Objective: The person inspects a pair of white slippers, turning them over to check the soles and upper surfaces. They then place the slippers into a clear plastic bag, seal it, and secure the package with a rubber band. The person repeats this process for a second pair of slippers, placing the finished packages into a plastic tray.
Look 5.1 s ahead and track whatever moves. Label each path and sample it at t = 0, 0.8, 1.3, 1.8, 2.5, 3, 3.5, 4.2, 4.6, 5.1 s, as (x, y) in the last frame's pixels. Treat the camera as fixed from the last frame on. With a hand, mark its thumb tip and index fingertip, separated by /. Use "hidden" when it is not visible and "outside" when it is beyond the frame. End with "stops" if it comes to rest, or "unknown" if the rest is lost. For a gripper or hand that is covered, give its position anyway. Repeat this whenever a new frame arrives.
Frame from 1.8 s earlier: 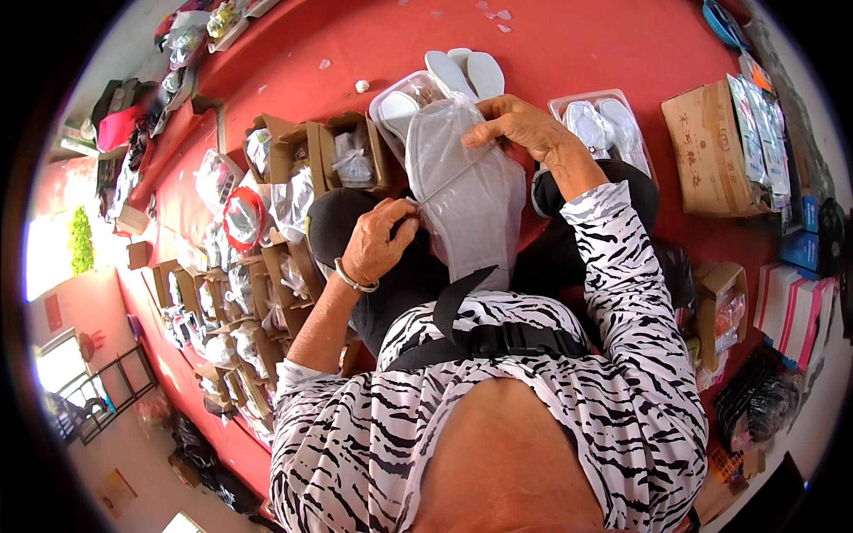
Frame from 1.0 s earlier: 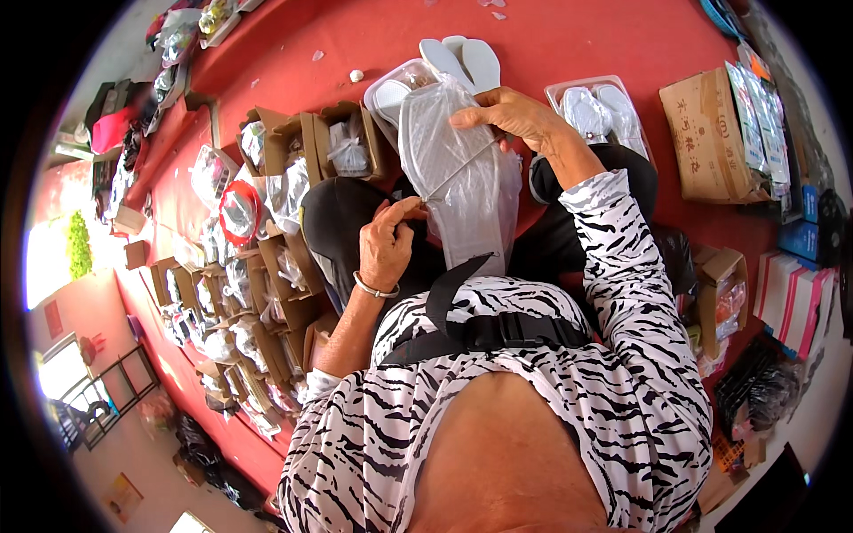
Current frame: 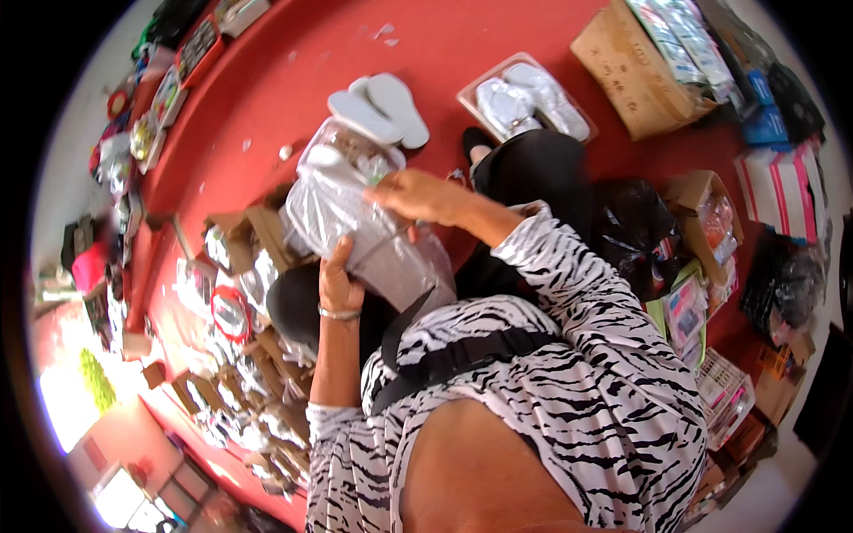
bagged white slippers with grey band: (367, 233) (373, 236) (378, 236) (361, 235) (304, 134) (284, 121) (262, 127) (261, 141) (259, 146) (268, 142)
left hand: (349, 236)/(353, 220) (357, 240)/(359, 223) (368, 250)/(375, 235) (342, 247)/(355, 238) (285, 136)/(301, 135) (274, 131)/(296, 124) (249, 146)/(289, 126) (252, 157)/(258, 140) (258, 153)/(270, 133) (268, 147)/(289, 129)
right hand: (368, 186)/(383, 206) (396, 196)/(395, 202) (407, 208)/(399, 214) (416, 161)/(418, 172) (339, 134)/(342, 135) (304, 129)/(320, 113) (324, 134)/(327, 123) (339, 68)/(346, 74) (311, 133)/(316, 121) (293, 155)/(290, 136)

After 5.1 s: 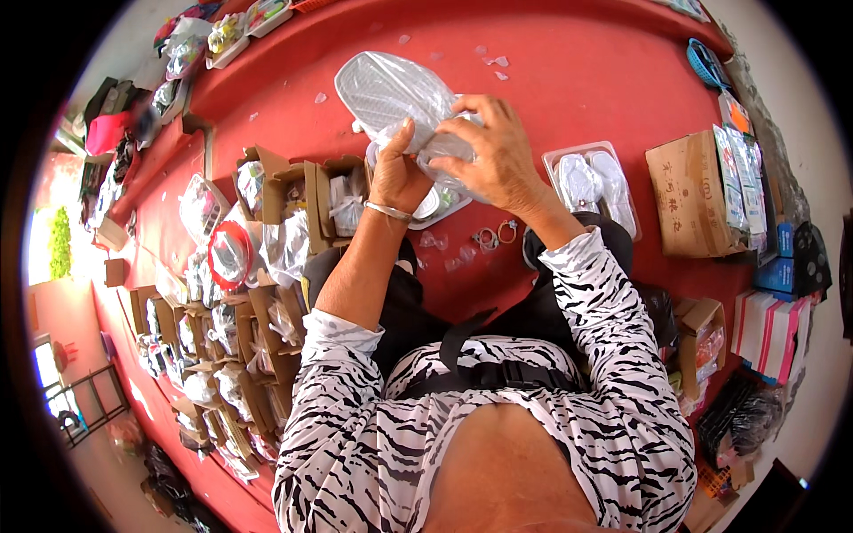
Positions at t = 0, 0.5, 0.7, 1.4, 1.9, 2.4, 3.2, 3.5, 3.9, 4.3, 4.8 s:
bagged white slippers with grey band: (413, 117) (415, 118) (406, 115) (445, 122) (443, 118) (450, 122) (426, 107) (426, 110) (361, 152) (356, 154) (608, 119)
left hand: (404, 121)/(425, 116) (408, 119)/(430, 114) (413, 126)/(426, 116) (397, 122)/(433, 111) (455, 139)/(455, 124) (446, 144)/(448, 137) (423, 128)/(432, 124) (433, 126)/(419, 116) (289, 162)/(316, 131) (304, 140)/(313, 126) (403, 130)/(416, 133)
right hand: (445, 148)/(453, 128) (436, 156)/(447, 151) (460, 148)/(467, 145) (470, 126)/(468, 133) (474, 115)/(491, 125) (484, 96)/(472, 110) (447, 122)/(449, 123) (462, 136)/(451, 146) (418, 190)/(420, 173) (412, 190)/(421, 171) (624, 164)/(615, 153)

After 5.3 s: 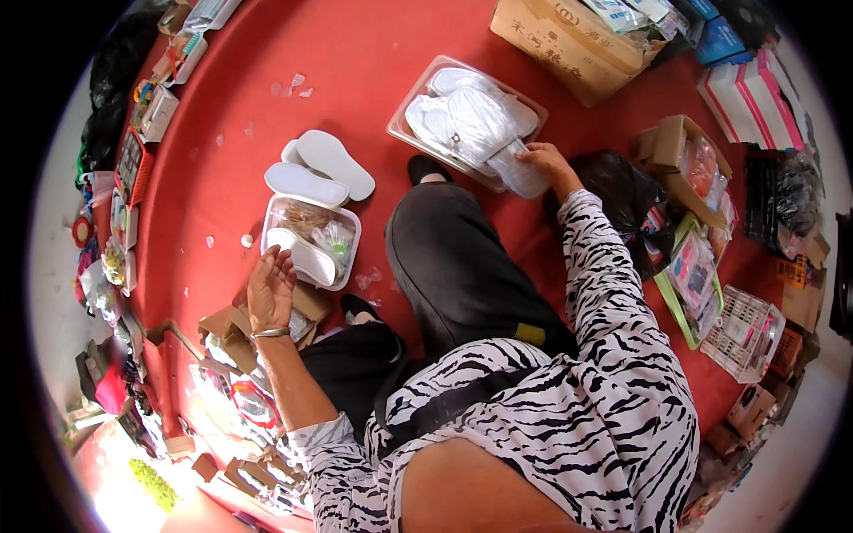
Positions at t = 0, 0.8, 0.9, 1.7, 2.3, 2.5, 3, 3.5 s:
bagged white slippers with grey band: (488, 133) (449, 130) (449, 130) (450, 135) (447, 134) (444, 134) (269, 220) (283, 231)
left hand: (267, 258)/(274, 248) (282, 251)/(291, 243) (284, 250)/(294, 242) (289, 251)/(298, 245) (296, 251)/(305, 245) (296, 250)/(304, 243) (251, 241)/(265, 221) (252, 253)/(253, 240)
right hand: (516, 154)/(515, 152) (469, 167)/(479, 125) (469, 164)/(479, 125) (477, 171)/(468, 130) (476, 162)/(461, 128) (473, 165)/(463, 127) (345, 217)/(301, 190) (469, 160)/(472, 130)

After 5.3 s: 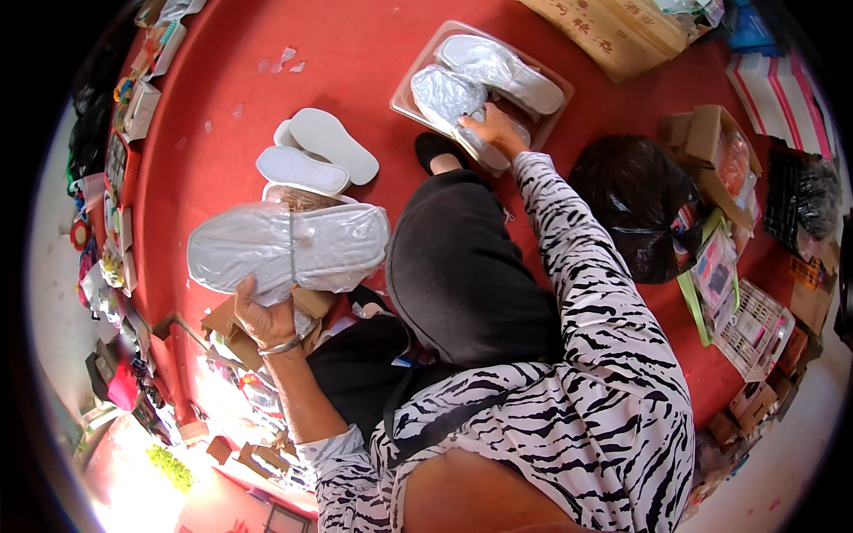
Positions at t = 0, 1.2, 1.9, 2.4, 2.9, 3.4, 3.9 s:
bagged white slippers with grey band: (288, 249) (303, 278) (309, 347) stops
bagged white slippers with yellow beaded band: (464, 116) (244, 144) (165, 381) (187, 367) (197, 366) (182, 386) (173, 363)
left hand: (250, 276)/(247, 254) (280, 248)/(285, 243) (216, 318)/(200, 298) (243, 310)/(222, 295) (255, 293)/(244, 277) (218, 337)/(219, 305) (213, 321)/(208, 292)
right hand: (464, 120)/(485, 105) (313, 83)/(321, 78) (193, 330)/(174, 303) (213, 316)/(213, 301) (222, 329)/(230, 321) (211, 311)/(220, 302) (195, 268)/(219, 243)

